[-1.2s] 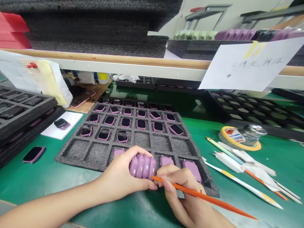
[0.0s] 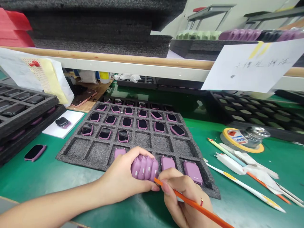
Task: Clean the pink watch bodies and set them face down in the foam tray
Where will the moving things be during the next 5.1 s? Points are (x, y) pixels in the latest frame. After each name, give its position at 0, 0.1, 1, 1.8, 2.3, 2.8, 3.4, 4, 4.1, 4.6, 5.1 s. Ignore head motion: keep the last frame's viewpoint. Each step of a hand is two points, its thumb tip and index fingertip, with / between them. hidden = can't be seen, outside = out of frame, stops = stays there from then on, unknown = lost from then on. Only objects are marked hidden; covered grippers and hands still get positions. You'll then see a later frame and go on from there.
stack of pink watch bodies: (145, 168) (145, 169) (145, 169) (145, 169) (145, 168) (142, 166) (138, 160) (140, 163) (141, 164) (141, 164) (143, 167)
orange stick: (194, 203) (194, 203) (200, 192) (204, 202) (205, 198) outside (235, 196) stops
folded white wipe: (230, 163) (230, 163) (230, 163) (230, 163) (230, 163) (230, 163) (229, 160) (271, 130) (253, 124) (166, 179) (161, 175)
left hand: (158, 188)/(151, 159) (159, 188)/(151, 159) (158, 191)/(152, 161) (157, 191)/(153, 161) (158, 191)/(153, 160) (153, 186)/(149, 157) (153, 175)/(143, 145) (152, 180)/(147, 156) (153, 183)/(148, 157) (157, 183)/(150, 157) (158, 184)/(151, 158)
right hand: (164, 184)/(165, 193) (164, 183)/(166, 193) (163, 177)/(163, 186) (164, 180)/(165, 189) (166, 180)/(166, 188) (236, 169)/(233, 177) (236, 159)/(235, 157) (260, 115)/(263, 127) (236, 120)/(239, 127) (159, 172)/(153, 173) (159, 173)/(152, 171)

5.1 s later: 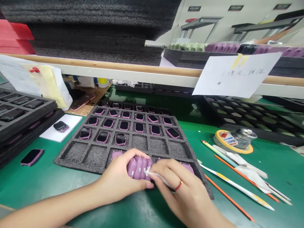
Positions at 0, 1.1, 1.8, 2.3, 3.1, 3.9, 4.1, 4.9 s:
folded white wipe: (156, 175) (169, 166) (155, 169) (154, 170) (218, 150) (248, 165) stops
crumpled white cloth: (252, 177) (252, 177) (252, 177) (252, 177) hidden (256, 175) (238, 163) (143, 172)
left hand: (153, 185)/(147, 160) (151, 185)/(146, 159) (148, 200)/(149, 158) (144, 200)/(148, 158) (151, 188)/(143, 159) (147, 181)/(142, 157) (148, 186)/(143, 158) (151, 188)/(144, 159)
right hand: (154, 174)/(147, 172) (161, 161)/(160, 163) (156, 161)/(152, 163) (156, 161)/(152, 162) (203, 146)/(205, 144) (252, 163)/(258, 170) (235, 156)/(243, 163) (147, 168)/(143, 169)

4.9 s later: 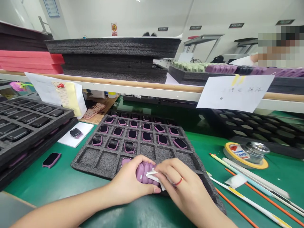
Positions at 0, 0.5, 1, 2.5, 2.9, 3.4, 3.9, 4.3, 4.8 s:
stack of pink watch bodies: (147, 174) (147, 173) (153, 183) (160, 193) (166, 194) (167, 194) (163, 194) (158, 196) (156, 195)
crumpled white cloth: (156, 177) (201, 154) (224, 168) stops
left hand: (162, 195)/(154, 167) (160, 192)/(152, 166) (170, 210)/(159, 170) outside/(160, 164) (161, 207)/(167, 180) (169, 190)/(165, 185) (167, 192)/(164, 182) (167, 200)/(161, 184) (176, 216)/(165, 182)
right hand: (159, 175)/(154, 176) (204, 150)/(204, 153) (152, 209)/(155, 156) (149, 199)/(160, 153) (156, 199)/(165, 155) (156, 197)/(160, 159) (154, 199)/(159, 158) (151, 201)/(151, 168) (147, 202)/(154, 163)

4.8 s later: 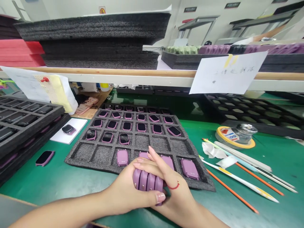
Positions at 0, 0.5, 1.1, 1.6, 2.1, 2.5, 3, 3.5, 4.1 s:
stack of pink watch bodies: (148, 182) (146, 186) (149, 188) (151, 188) (157, 183) (155, 182) (150, 184) (150, 190) (146, 179)
left hand: (167, 199)/(158, 169) (165, 209)/(156, 169) (168, 208)/(159, 173) (168, 207)/(162, 173) (175, 221)/(160, 160) (171, 213)/(167, 171) (171, 212)/(157, 166) (165, 209)/(162, 177) (146, 165)/(162, 173)
right hand: (140, 189)/(145, 152) (179, 168)/(161, 138) (163, 166)/(142, 150) (155, 200)/(144, 147) (144, 193)/(158, 147) (144, 194)/(149, 156) (146, 207)/(152, 157) (170, 198)/(170, 182) (182, 163)/(180, 169)

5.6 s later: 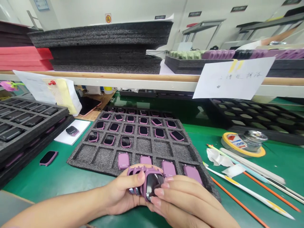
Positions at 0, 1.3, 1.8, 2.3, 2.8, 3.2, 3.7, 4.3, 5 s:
stack of pink watch bodies: (145, 183) (140, 180) (141, 183) (143, 183) (143, 184) (142, 185) (142, 184) (143, 181) (139, 180)
pink watch body: (154, 186) (161, 147) stops
pink watch body: hidden (145, 179) (146, 182) (148, 182) (148, 184) (147, 185) (146, 184) (150, 183) (159, 179)
left hand: (146, 173)/(159, 173) (141, 161)/(153, 170) (140, 158)/(151, 181) (142, 159)/(153, 182) (145, 162)/(157, 176) (143, 163)/(157, 178) (144, 162)/(156, 177) (165, 209)/(157, 181) (149, 166)/(150, 175)
right hand: (165, 207)/(153, 203) (163, 153)/(161, 140) (142, 203)/(147, 186) (145, 195)/(153, 186) (175, 164)/(176, 174) (180, 165)/(179, 164) (164, 204)/(146, 196) (145, 194)/(145, 168) (156, 185)/(158, 164)

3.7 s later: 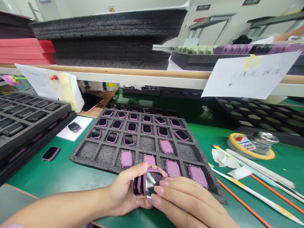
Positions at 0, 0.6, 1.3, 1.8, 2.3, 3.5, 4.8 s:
stack of pink watch bodies: (147, 184) (149, 181) (143, 179) (148, 184) (149, 181) (150, 184) (145, 197)
pink watch body: (153, 184) (157, 184) (167, 180) (192, 152) (189, 152) stops
pink watch body: hidden hidden (148, 180) (150, 185) (153, 181) (153, 184) (148, 144)
left hand: (149, 161)/(161, 177) (172, 211)/(163, 181) (155, 166)/(155, 175) (150, 159)/(162, 179) (150, 158)/(155, 180) (152, 162)/(156, 178) (156, 164)/(159, 201)
right hand: (171, 206)/(152, 197) (150, 194)/(151, 168) (162, 185)/(165, 164) (190, 150)/(184, 142) (159, 185)/(159, 189) (157, 205)/(151, 193) (165, 156)/(163, 151)

